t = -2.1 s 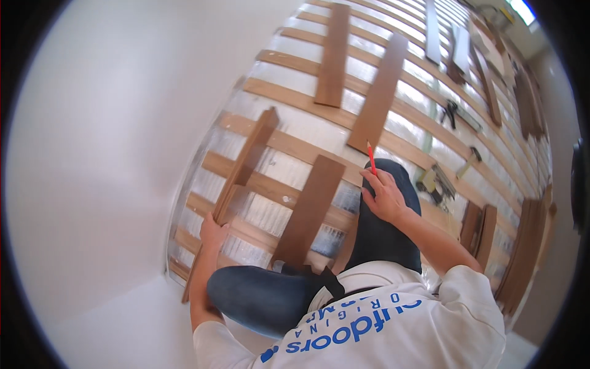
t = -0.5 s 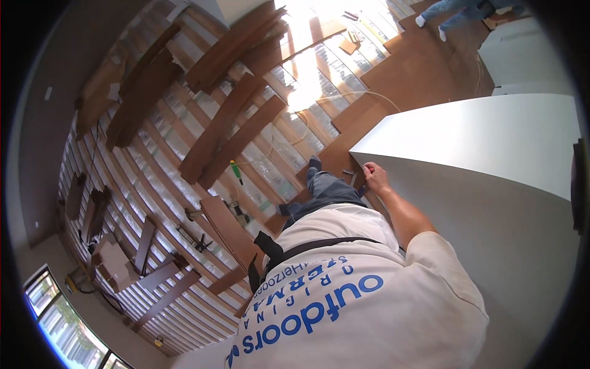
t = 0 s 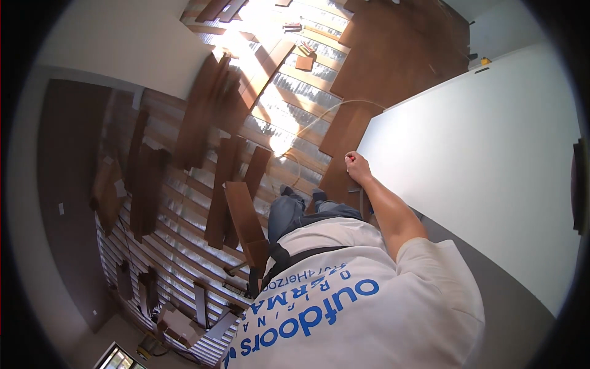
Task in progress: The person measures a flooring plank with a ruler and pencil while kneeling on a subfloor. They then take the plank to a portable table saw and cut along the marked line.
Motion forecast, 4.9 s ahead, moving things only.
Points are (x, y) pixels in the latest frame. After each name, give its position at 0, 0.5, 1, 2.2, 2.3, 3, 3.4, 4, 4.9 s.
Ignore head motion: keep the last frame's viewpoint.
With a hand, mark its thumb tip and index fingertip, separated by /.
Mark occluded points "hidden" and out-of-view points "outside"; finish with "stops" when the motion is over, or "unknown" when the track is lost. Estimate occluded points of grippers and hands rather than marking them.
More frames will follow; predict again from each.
red carpenter pencil: (350, 159) (375, 118) (396, 88) (509, 88) (518, 91) (570, 129) (571, 139) stops
short brown flooring plank: (260, 263) (231, 160) (268, 69) (434, 0) (438, 3) (488, 45) hidden hidden hidden
long brown flooring planks: (247, 221) (244, 114) (292, 50) (451, 14) (454, 16) (498, 64) hidden hidden hidden
left hand: (266, 267)/(252, 266) (237, 168)/(223, 164) (267, 71)/(252, 66) outside (435, 0)/outside (488, 41)/(486, 39) unknown
right hand: (345, 157)/(346, 157) (372, 117)/(372, 117) (392, 79)/(391, 82) (505, 84)/(509, 87) (514, 87)/(518, 89) unknown

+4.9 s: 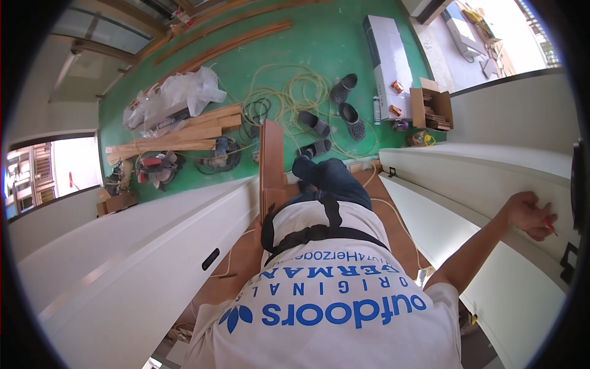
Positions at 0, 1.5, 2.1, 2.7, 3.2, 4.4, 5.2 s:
red carpenter pencil: (549, 226) (547, 237) (504, 15) (421, 66) hidden (506, 54) hidden
short brown flooring plank: hidden (281, 117) (271, 95) (289, 23) (331, 1) (464, 14) (482, 16)
long brown flooring planks: hidden (281, 87) (276, 73) (306, 9) outside (472, 16) (480, 11)
right hand: (539, 201)/(548, 201) (540, 208)/(550, 214) (492, 14)/(503, 10) (410, 63)/(413, 66) (421, 79)/(424, 84) (503, 50)/(503, 53) (515, 53)/(515, 57)

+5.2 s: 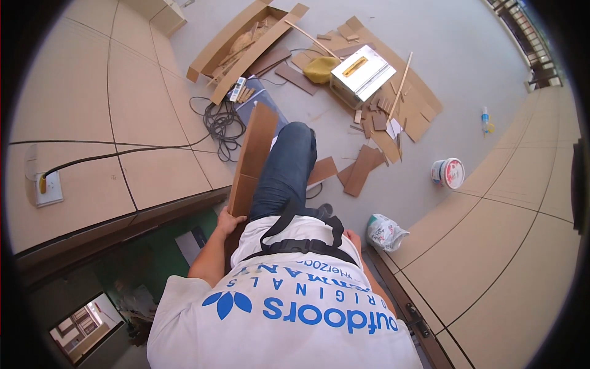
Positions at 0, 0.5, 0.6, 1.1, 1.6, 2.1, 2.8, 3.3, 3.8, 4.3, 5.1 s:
red carpenter pencil: hidden hidden hidden (379, 110) (375, 106) (371, 115) (309, 61) (328, 71) (320, 78) (336, 56) (402, 64)
short brown flooring plank: (239, 208) (258, 126) (259, 109) (268, 86) (267, 89) (270, 88) (291, 45) (322, 55) (308, 61) (318, 41) (340, 45)
long brown flooring planks: (250, 163) (272, 97) (276, 86) (288, 73) (281, 75) (293, 68) (324, 47) stops
left hand: (245, 218)/(233, 207) (263, 119)/(254, 116) (265, 103)/(256, 102) (272, 81)/(267, 80) (272, 83)/(270, 83) (272, 79)/(268, 78) (285, 29)/(290, 29) (296, 43)/(296, 41) (278, 76)/(279, 81) (311, 66)/(319, 59) (348, 54)/(348, 54)
right hand: (342, 229)/(342, 237) (352, 170)/(353, 179) (352, 144)/(353, 154) (370, 112)/(371, 113) (367, 106)/(370, 105) (366, 113)/(370, 110) (300, 62)/(308, 57) (322, 66)/(325, 65) (310, 82)/(315, 77) (329, 59)/(332, 55) (393, 60)/(398, 64)

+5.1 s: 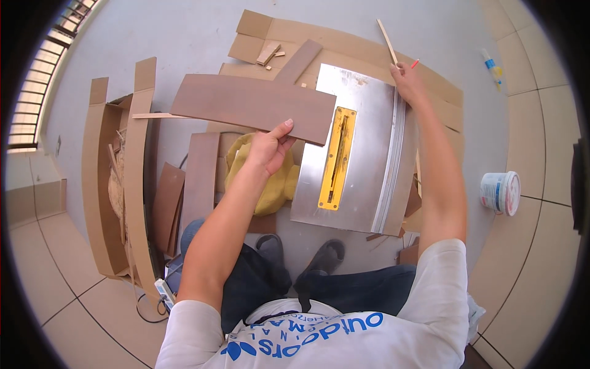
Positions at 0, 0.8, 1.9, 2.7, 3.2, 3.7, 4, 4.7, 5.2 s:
red carpenter pencil: (414, 65) (431, 91) (430, 150) stops
short brown flooring plank: (255, 104) (263, 97) (268, 99) (267, 105) (268, 98) (268, 98) (269, 102) (267, 104) (269, 96)
left hand: (289, 120)/(289, 115) (304, 113)/(302, 109) (305, 113)/(301, 109) (305, 120)/(301, 117) (307, 112)/(301, 109) (307, 112)/(302, 110) (309, 116)/(301, 112) (306, 116)/(301, 113) (308, 107)/(304, 105)
right hand: (393, 67)/(401, 67) (403, 88)/(418, 81) (398, 147)/(417, 142) stops

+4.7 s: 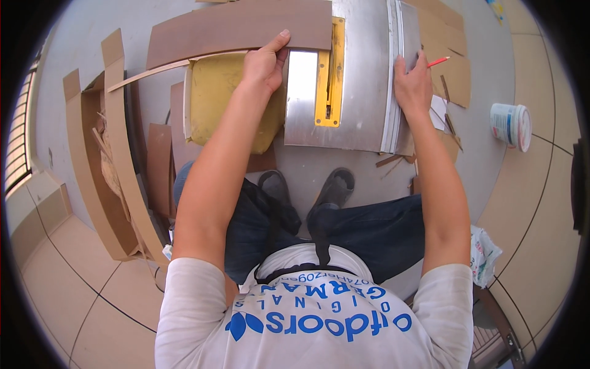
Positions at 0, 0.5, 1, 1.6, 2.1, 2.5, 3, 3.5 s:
short brown flooring plank: (239, 30) (240, 21) (239, 27) (241, 33) (240, 38) (240, 40) (240, 44) (239, 47)
left hand: (285, 33)/(280, 32) (287, 24)/(283, 24) (288, 29)/(283, 29) (288, 37)/(284, 37) (288, 42)/(285, 43) (288, 47)/(285, 48) (286, 53)/(283, 52) (285, 58)/(282, 57)

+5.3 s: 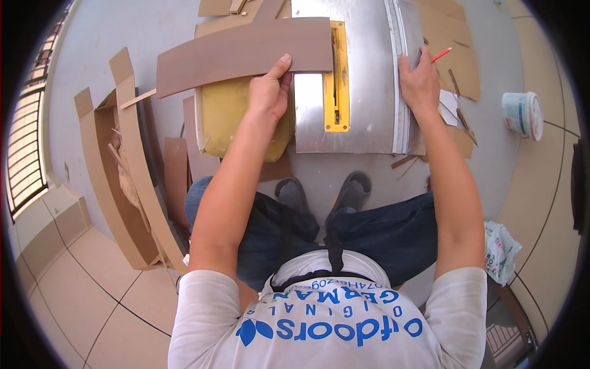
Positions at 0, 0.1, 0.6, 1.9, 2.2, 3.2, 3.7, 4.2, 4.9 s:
short brown flooring plank: (244, 51) (243, 47) (245, 51) (246, 67) (246, 70) (246, 66) (247, 72) (247, 75) (248, 78)
left hand: (287, 58)/(280, 54) (288, 54)/(280, 50) (290, 57)/(286, 55) (292, 76)/(286, 72) (292, 80)/(285, 75) (291, 76)/(284, 70) (291, 82)/(286, 78) (292, 87)/(285, 81) (291, 91)/(283, 84)

